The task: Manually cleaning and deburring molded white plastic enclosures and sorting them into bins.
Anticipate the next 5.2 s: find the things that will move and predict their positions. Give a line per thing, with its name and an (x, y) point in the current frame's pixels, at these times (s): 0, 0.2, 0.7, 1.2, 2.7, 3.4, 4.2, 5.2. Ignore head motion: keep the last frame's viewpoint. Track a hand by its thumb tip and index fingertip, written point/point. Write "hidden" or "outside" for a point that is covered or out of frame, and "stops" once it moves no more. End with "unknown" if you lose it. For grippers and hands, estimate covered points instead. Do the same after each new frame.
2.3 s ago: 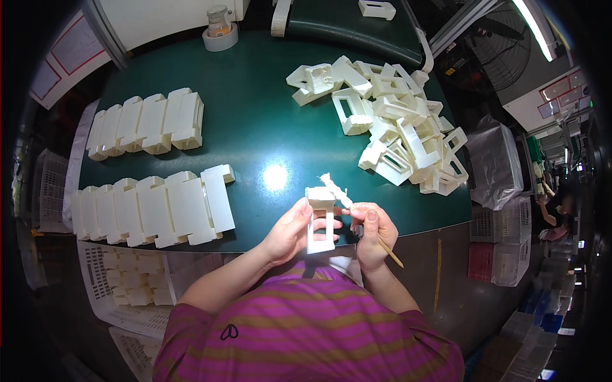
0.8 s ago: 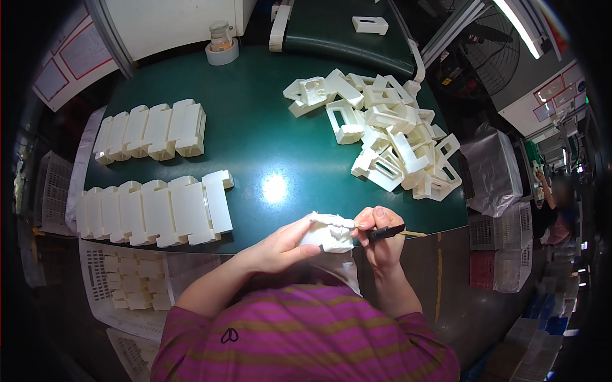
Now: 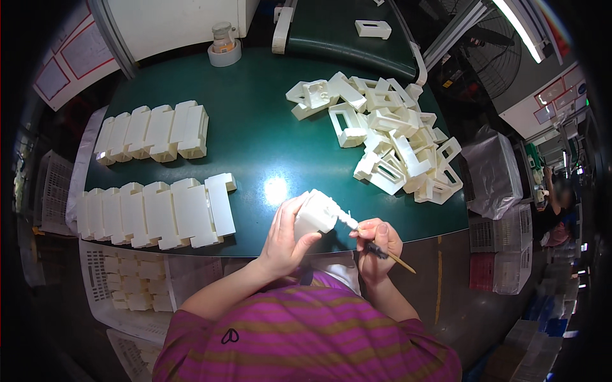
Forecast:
wooden stick with white cloth tip: (364, 235) (363, 246) (392, 219) (375, 228) (374, 32) (387, 253) (385, 247) (388, 207)
black deburring knife: (376, 250) (371, 263) (397, 230) (388, 240) (356, 19) (374, 242) (354, 233) (403, 212)
white plastic enclosure: (315, 215) (314, 214) (320, 208) (229, 112) (220, 120) stops
white plastic enclosure: (373, 30) (373, 30) (373, 30) (373, 30) (338, 27) (325, 228) (332, 243) (324, 202)
left hand: (319, 237)/(303, 199) (320, 234)/(301, 197) (326, 229)/(310, 190) (241, 102)/(222, 90) (338, 236)/(346, 232) (312, 213)/(331, 207) (325, 230)/(335, 224) (313, 200)/(331, 194)
right hand: (383, 228)/(361, 237) (377, 239)/(354, 249) (409, 213)/(391, 215) (396, 220)/(375, 228) (352, 31)/(356, 14) (372, 249)/(372, 231) (362, 246)/(365, 231) (407, 201)/(389, 209)

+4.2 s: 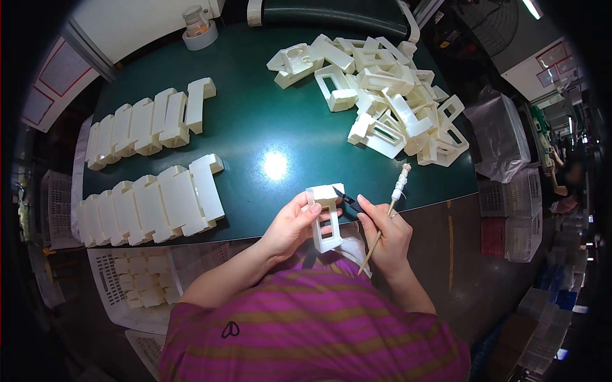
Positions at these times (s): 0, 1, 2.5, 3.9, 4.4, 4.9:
wooden stick with white cloth tip: (386, 216) (385, 172) (344, 195) (378, 175) (378, 181) (371, 182)
black deburring knife: (351, 202) (403, 176) (324, 196) (395, 172) (392, 180) (382, 182)
white plastic enclosure: (325, 217) (312, 173) (288, 157) (295, 169) (302, 181) (241, 193)
left hand: (319, 203)/(331, 194) (300, 171)/(322, 162) (301, 174)/(274, 135) (266, 154)/(301, 146) (298, 197)/(296, 167) (253, 223)/(260, 201)
right hand: (361, 217)/(363, 200) (406, 163)/(386, 174) (337, 174)/(325, 184) (395, 161)/(380, 177) (392, 167)/(379, 183) (387, 167)/(372, 183)

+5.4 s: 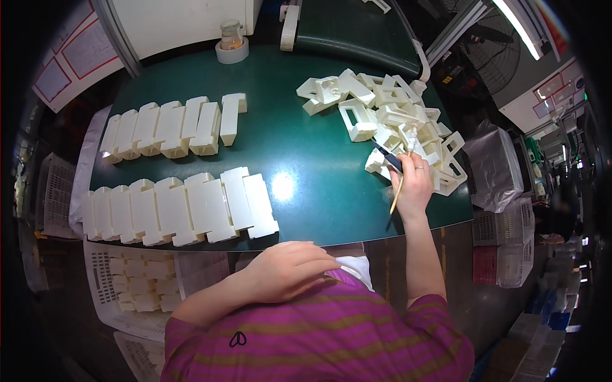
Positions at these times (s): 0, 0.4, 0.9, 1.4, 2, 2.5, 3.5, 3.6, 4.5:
wooden stick with white cloth tip: (404, 170) (412, 172) (468, 241) (421, 233) (411, 211) (405, 236) (393, 241) (386, 240) (391, 237)
black deburring knife: (390, 159) (398, 162) (477, 221) (423, 222) (393, 202) (377, 223) (391, 249) (383, 249) (415, 237)
white plastic enclosure: (382, 163) (383, 169) (444, 214) (358, 228) (349, 228) (350, 234) (351, 236) (350, 237) (348, 232)
left hand: (320, 283)/(335, 268) (342, 244)/(329, 201) (397, 287)/(389, 291) (353, 209)/(368, 208) (342, 211)/(355, 208) (351, 221)/(359, 215) (352, 224)/(357, 219) (351, 225)/(357, 219) (343, 237)/(349, 214)
right hand: (396, 171)/(400, 159) (405, 168)/(408, 164) (454, 215)/(462, 212) (410, 223)/(405, 222) (391, 210)/(394, 198) (380, 236)/(387, 221) (404, 241)/(389, 241) (395, 237)/(381, 241) (406, 222)/(400, 239)

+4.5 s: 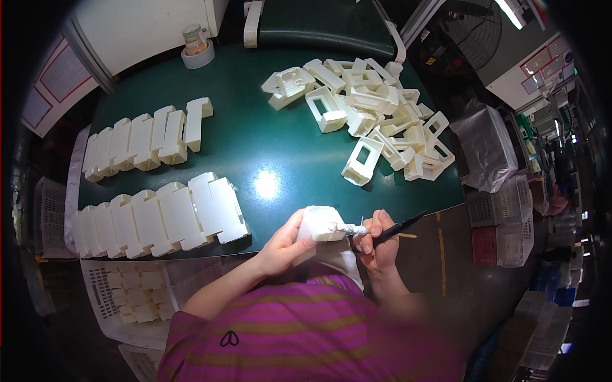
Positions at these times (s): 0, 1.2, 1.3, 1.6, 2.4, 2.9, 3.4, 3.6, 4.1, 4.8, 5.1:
wooden stick with white cloth tip: (368, 231) (368, 232) (369, 232) (385, 220) (348, 228) (327, 188) (328, 179) (323, 178) (327, 171) hidden hidden
black deburring knife: (395, 229) (377, 239) (379, 238) (400, 222) (360, 227) (310, 176) (314, 172) (306, 172) (310, 165) (331, 161) (314, 164)
white plastic enclosure: (320, 229) (317, 220) (317, 219) (301, 169) (202, 130) (196, 139) stops
nested pair of white plastic enclosures: (81, 233) (81, 233) (81, 233) (81, 233) (81, 233) (81, 233) (83, 235) (81, 252) outside outside outside
left hand: (313, 236)/(320, 211) (321, 235)/(307, 201) (321, 236)/(308, 202) (302, 190)/(286, 151) (202, 149)/(211, 132) (70, 237)/(64, 231) (83, 232)/(77, 216) (82, 252)/(75, 239) outside (212, 368)/(209, 374) (140, 349)/(130, 347)
right hand: (383, 213)/(379, 232) (383, 225)/(367, 239) (384, 222)/(368, 236) (400, 209)/(388, 224) (363, 213)/(352, 229) (319, 189)/(321, 172) (320, 179)/(320, 166) (316, 179)/(316, 165) (314, 164)/(308, 153) (325, 160)/(323, 149) (321, 166)/(316, 156)

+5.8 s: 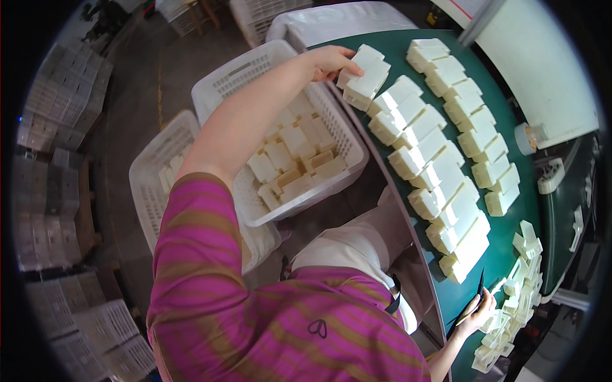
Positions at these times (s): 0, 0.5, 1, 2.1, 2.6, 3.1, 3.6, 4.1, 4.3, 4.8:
black deburring knife: (480, 289) (481, 303) (490, 293) (481, 287) (479, 288) (486, 280) (489, 292) (481, 285) stops
nested pair of white plastic enclosures: (363, 76) (186, 221) (194, 237) hidden hidden hidden (191, 233) stops
nested pair of white plastic enclosures: (395, 109) (395, 109) (395, 109) (395, 109) (390, 107) (193, 226) (249, 245) hidden hidden hidden
left hand: (362, 73)/(357, 55) (180, 231)/(173, 224) (195, 240)/(184, 235) (310, 119)/(311, 91) (394, 104)/(384, 79) (190, 237)/(189, 209) (248, 248)/(254, 228) (266, 147)/(273, 132) (416, 132)/(409, 98) (410, 139)/(400, 110)
right hand: (480, 298)/(486, 290) (477, 293)/(483, 286) (487, 293)/(493, 287) (481, 296)/(486, 290) (478, 297)/(484, 290) (486, 286)/(492, 279) (486, 293)/(492, 288) (481, 294)/(487, 288) stops

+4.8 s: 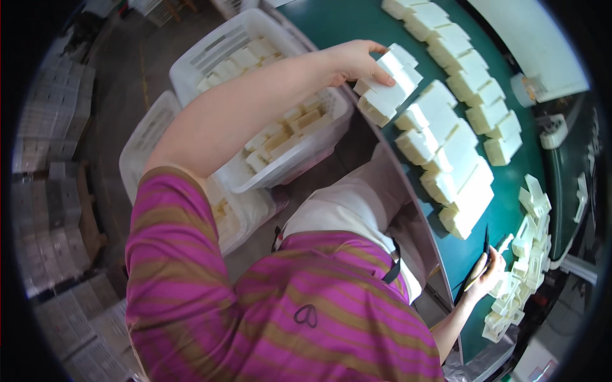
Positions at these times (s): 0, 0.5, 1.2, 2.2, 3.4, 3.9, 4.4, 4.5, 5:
black deburring knife: (486, 244) (493, 255) (498, 252) (483, 246) (492, 248) (489, 245) stops
nested pair of white plastic enclosures: (388, 84) (198, 218) (219, 229) hidden hidden hidden hidden hidden hidden
white plastic enclosure: (424, 110) (424, 110) (424, 110) (426, 86) (231, 209) (224, 214) (224, 218) (223, 218) hidden
left hand: (393, 81)/(382, 56) (193, 227)/(195, 204) (216, 235)/(216, 217) (394, 85)/(411, 61) (236, 201)/(238, 194) (229, 209)/(219, 200) (226, 209)/(211, 203) (224, 208)/(210, 203) (312, 130)/(329, 105)

